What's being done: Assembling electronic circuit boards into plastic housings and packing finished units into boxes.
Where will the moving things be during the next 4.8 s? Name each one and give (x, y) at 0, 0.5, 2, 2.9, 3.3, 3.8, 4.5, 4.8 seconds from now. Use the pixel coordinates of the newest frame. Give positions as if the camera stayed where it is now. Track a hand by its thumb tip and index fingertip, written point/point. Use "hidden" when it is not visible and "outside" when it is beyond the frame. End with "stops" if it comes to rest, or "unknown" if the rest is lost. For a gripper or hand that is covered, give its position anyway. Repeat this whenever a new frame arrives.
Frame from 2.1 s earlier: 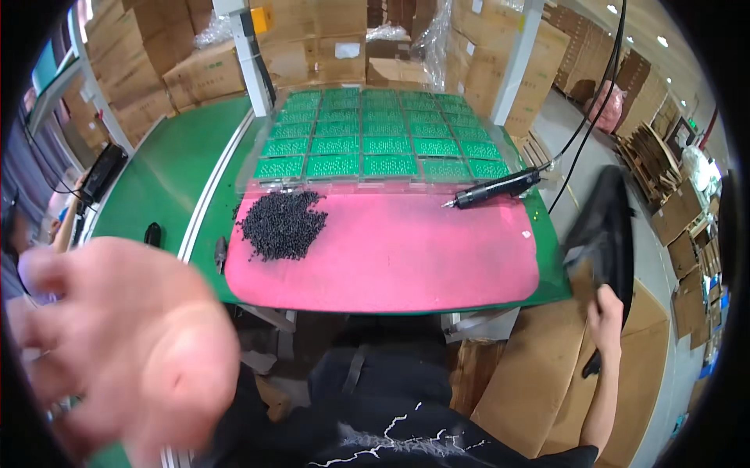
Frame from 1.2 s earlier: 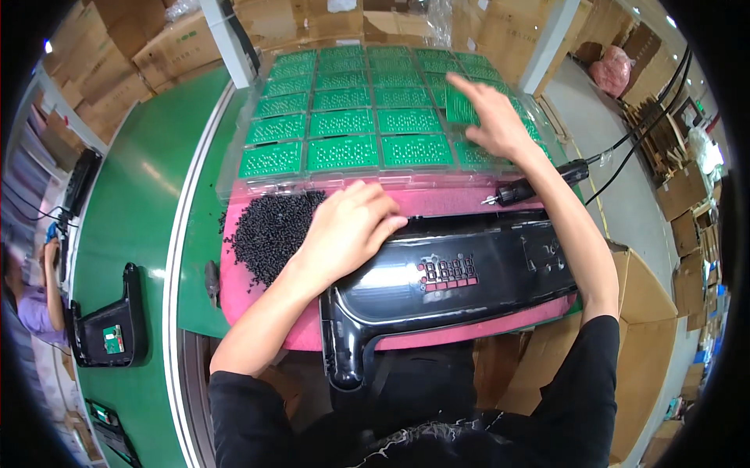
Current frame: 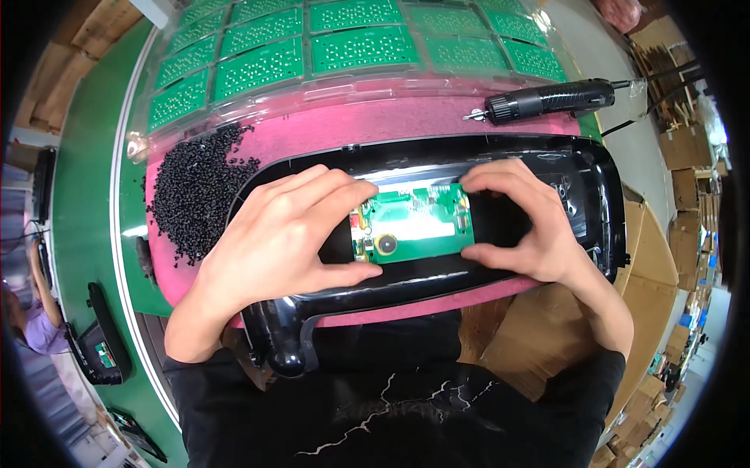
green circuit board: (412, 222) (413, 215) (405, 177) stops
black electric screwdriver: (546, 101) (546, 101) (548, 96) (322, 116) (305, 135) (246, 162) (290, 121) (401, 111)
handful of small black screws: hidden hidden hidden (201, 177) (181, 181) (189, 189) (244, 191) (270, 193)
left hand: (359, 268)/(371, 194) (361, 262)/(371, 184) (221, 178)/(223, 151) (192, 181)/(195, 161) (174, 175)/(171, 161) (184, 200)/(178, 178) (188, 195)/(184, 187) (248, 231)/(248, 215)
right hand: (475, 248)/(474, 187) (474, 236)/(471, 179) (582, 68)/(584, 56) outside unknown

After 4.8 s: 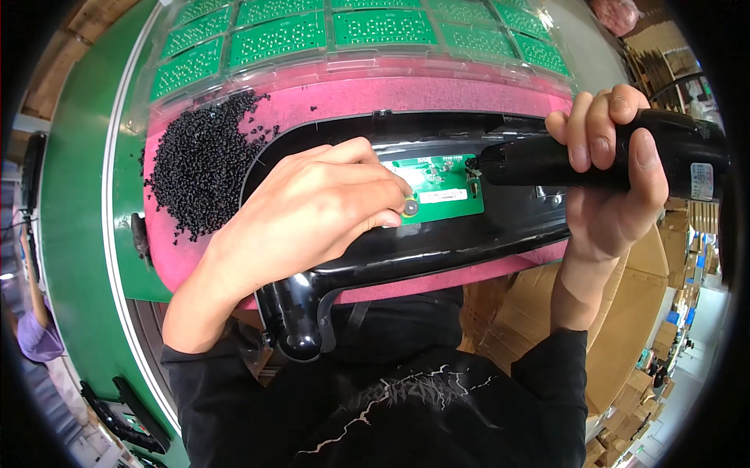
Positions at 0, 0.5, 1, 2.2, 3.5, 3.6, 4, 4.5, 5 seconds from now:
black electric screwdriver: (592, 158) (588, 182) (576, 175) (582, 170) (610, 131) (609, 129) (608, 121) (591, 158) (585, 135)
handful of small black screws: (435, 183) (462, 183) (462, 172) (473, 157) hidden hidden hidden (486, 153) (476, 133)
left hand: (397, 221)/(393, 204) (443, 208)/(435, 177) (442, 182)/(441, 162) (448, 166)/(451, 146) (459, 173)/(455, 161) (459, 173)/(454, 161) (456, 165)/(451, 152) (470, 151)/(469, 141) (468, 143)/(471, 117)
right hand: (643, 137)/(608, 106) (697, 215)/(687, 165) (685, 244)/(682, 192) (685, 230)/(678, 178) (646, 132)/(630, 102) (645, 136)/(627, 103) (634, 115)/(613, 88) (707, 212)/(702, 154) (701, 184)/(689, 124)

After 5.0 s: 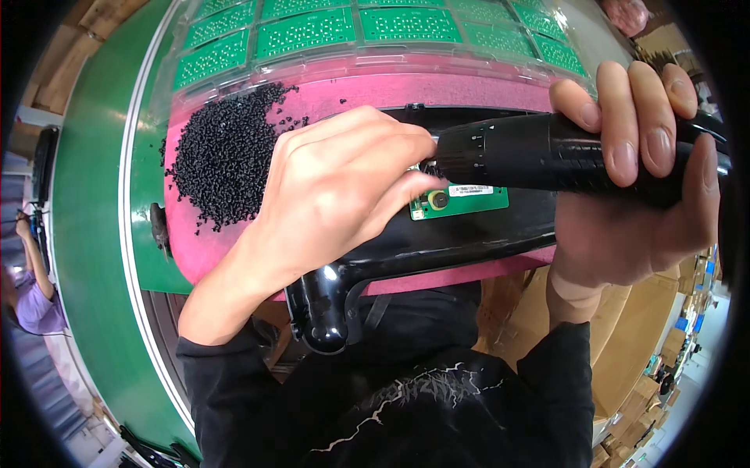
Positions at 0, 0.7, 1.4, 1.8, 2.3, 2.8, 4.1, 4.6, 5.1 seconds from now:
black electric screwdriver: (562, 153) (560, 135) (597, 155) (602, 149) (595, 135) (587, 184) (608, 194) (601, 199) (579, 203)
handful of small black screws: (430, 167) hidden hidden hidden hidden (451, 181) hidden hidden (446, 178)
left hand: (421, 180)/(422, 149) (405, 142)/(384, 147) (406, 171)/(398, 162) (408, 177)/(399, 167) (405, 178)/(396, 167) (428, 183)/(428, 166) (425, 175)/(392, 172) (429, 200)/(415, 176) (435, 198)/(429, 165)
right hand: (718, 194)/(695, 116) (578, 105)/(541, 63) (640, 138)/(612, 97) (637, 126)/(614, 96) (632, 136)/(598, 101) (718, 254)/(708, 184) (652, 208)/(638, 161) (690, 243)/(674, 177) (707, 288)/(705, 207)

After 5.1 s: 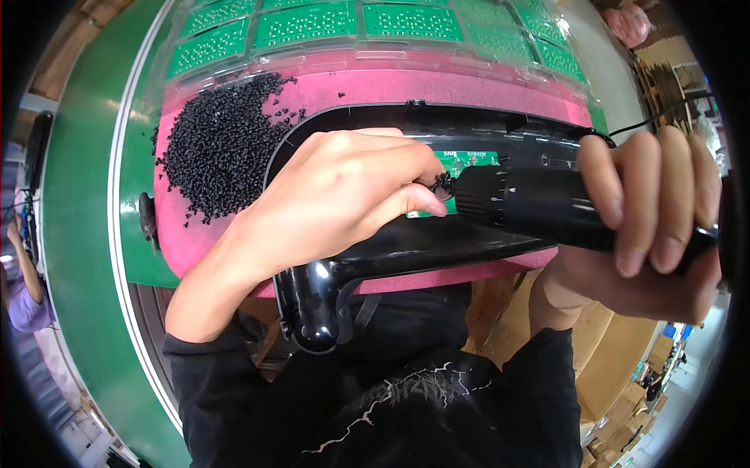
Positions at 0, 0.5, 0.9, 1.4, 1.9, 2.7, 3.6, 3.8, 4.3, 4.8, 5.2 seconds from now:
black plastic housing: (448, 208) (448, 208) (448, 208) (448, 208) (448, 208) (447, 226) (466, 190) (480, 189) (90, 253) (45, 180) (45, 180)
black electric screwdriver: (574, 208) (565, 204) (569, 215) (576, 210) (573, 170) (482, 83) stops
left hand: (430, 204)/(424, 171) (430, 161)/(381, 96) (369, 136)/(385, 95) (374, 128)/(389, 88) (377, 141)/(382, 96) (374, 182)/(373, 153) (292, 151)/(273, 148) (308, 139)/(288, 127) unknown
right hand: (704, 286)/(700, 208) (630, 240)/(605, 163) (619, 277)/(609, 191) (487, 324)/(512, 196) (488, 292)/(511, 185) (645, 203)/(620, 218) (544, 344)/(565, 346) (510, 337)/(521, 343) (504, 336)/(515, 341) (566, 289)/(557, 257) (571, 299)/(565, 268)

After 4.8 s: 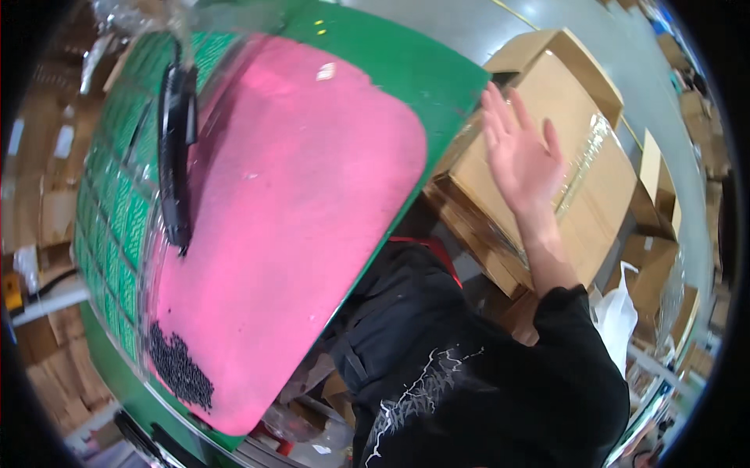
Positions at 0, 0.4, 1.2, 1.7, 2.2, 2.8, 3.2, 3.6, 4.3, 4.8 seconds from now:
dark utility knife: (199, 424) (199, 424) (405, 290) (528, 266) (506, 259) (504, 258) (504, 255) (503, 255) (574, 250) (602, 138)
left hand: outside (188, 437)/(182, 440) (416, 310)/(412, 282) (507, 238)/(498, 208) (470, 236)/(473, 220) (482, 246)/(484, 229) (483, 248)/(484, 228) (473, 258)/(490, 227) (483, 246)/(487, 228) (482, 235)/(485, 241)
right hand: (553, 118)/(512, 92) (565, 130)/(528, 98) (482, 197)/(444, 201) (524, 264)/(516, 264) (497, 262)/(491, 267) (500, 259)/(492, 263) (500, 255)/(494, 256) (501, 259)/(493, 265) (584, 240)/(570, 259) (600, 135)/(610, 131)

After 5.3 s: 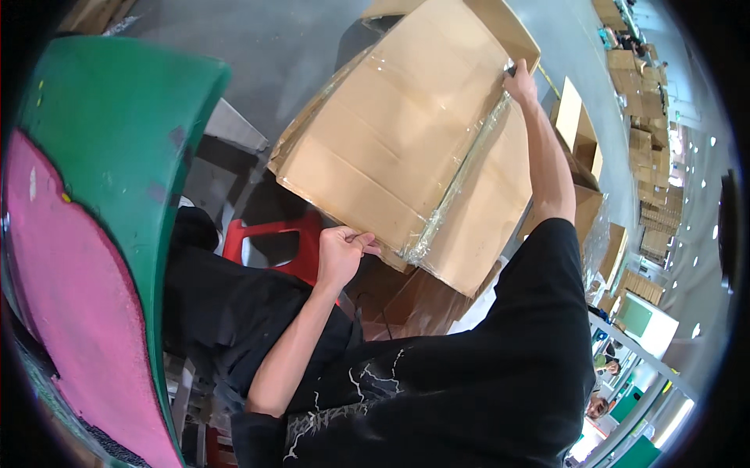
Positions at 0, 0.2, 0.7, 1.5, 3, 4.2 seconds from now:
dark utility knife: (511, 71) (527, 82) (521, 76) (489, 136) (448, 201) (437, 213)
left hand: (370, 232)/(377, 234) (373, 234)/(376, 239) (369, 235)/(374, 235) (375, 226)/(379, 229) (380, 244)/(389, 223) (372, 242)/(382, 222)
right hand: (505, 73)/(515, 66) (522, 76)/(533, 77) (523, 72)/(531, 71) (489, 133)/(488, 141) (451, 189)/(458, 193) (441, 203)/(445, 207)

